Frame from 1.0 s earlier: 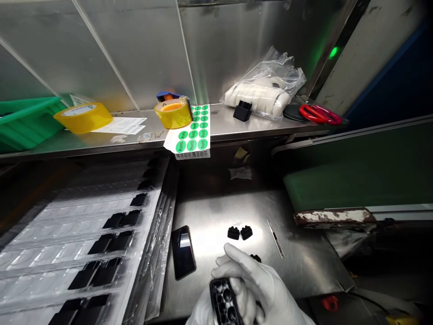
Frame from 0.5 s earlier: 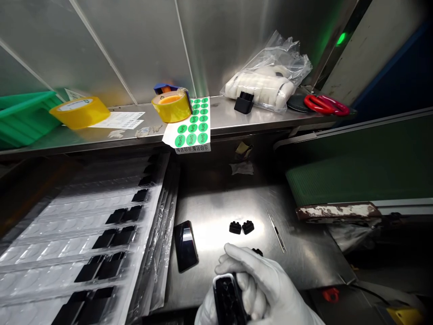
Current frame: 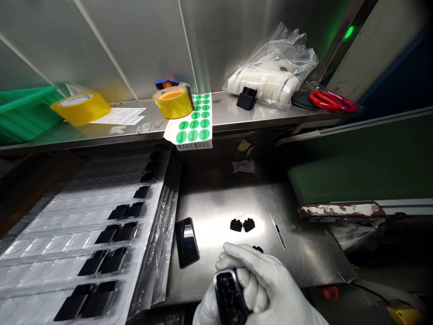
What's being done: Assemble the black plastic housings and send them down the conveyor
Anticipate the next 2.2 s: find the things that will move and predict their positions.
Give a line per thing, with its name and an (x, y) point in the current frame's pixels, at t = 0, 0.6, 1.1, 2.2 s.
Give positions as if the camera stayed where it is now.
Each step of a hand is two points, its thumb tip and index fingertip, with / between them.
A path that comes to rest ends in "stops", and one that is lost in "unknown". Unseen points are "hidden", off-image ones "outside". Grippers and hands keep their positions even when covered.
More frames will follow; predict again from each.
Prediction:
black plastic housing: (230, 297) (230, 287) (226, 283) (232, 267)
left hand: (216, 303)/(246, 296) (220, 290)/(242, 279) (215, 280)/(242, 280) (249, 285)/(225, 244)
right hand: outside/(224, 248) (234, 322)/(227, 253) outside/(221, 255) (240, 288)/(242, 290)

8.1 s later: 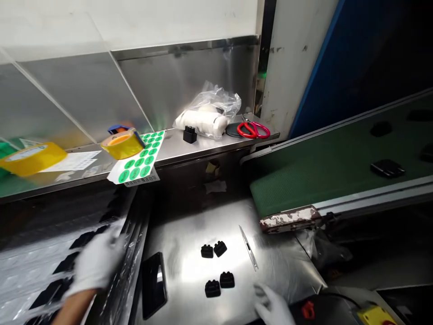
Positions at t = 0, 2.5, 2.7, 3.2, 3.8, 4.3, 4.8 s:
black plastic housing: (212, 288) (157, 301) (153, 308) (159, 302) (162, 305) (171, 312) (190, 307)
slim metal utility knife: (248, 247) (161, 310) (158, 312) (161, 304) (174, 288) (176, 288) (184, 275)
left hand: (150, 246)/(148, 236) (170, 307)/(157, 300) (165, 309)/(153, 303) (167, 303)/(156, 304) outside/(151, 318) outside unknown
right hand: (249, 300)/(247, 279) (156, 324)/(157, 285) (158, 311)/(160, 292) (153, 308)/(164, 300) (184, 287)/(176, 291) (178, 290)/(177, 297) (174, 299)/(177, 284)

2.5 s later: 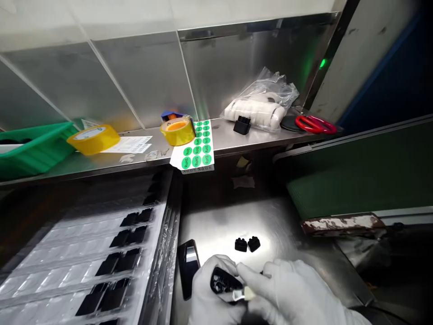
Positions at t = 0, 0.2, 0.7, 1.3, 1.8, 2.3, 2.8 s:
black plastic housing: (225, 283) (222, 289) (221, 284) (227, 288) (235, 295) (243, 293) (249, 291)
slim metal utility knife: (245, 293) (237, 294) (233, 287) (240, 274) (243, 273) (245, 262) (290, 248)
left hand: (247, 291)/(236, 283) (243, 293)/(231, 285) (236, 287)/(226, 286) (230, 311)/(227, 299) (237, 310)/(236, 307) unknown
right hand: (247, 307)/(236, 269) (240, 294)/(236, 276) (231, 289)/(237, 284) (260, 275)/(247, 276) (253, 276)/(252, 283) (245, 284)/(243, 270) (289, 251)/(286, 244)

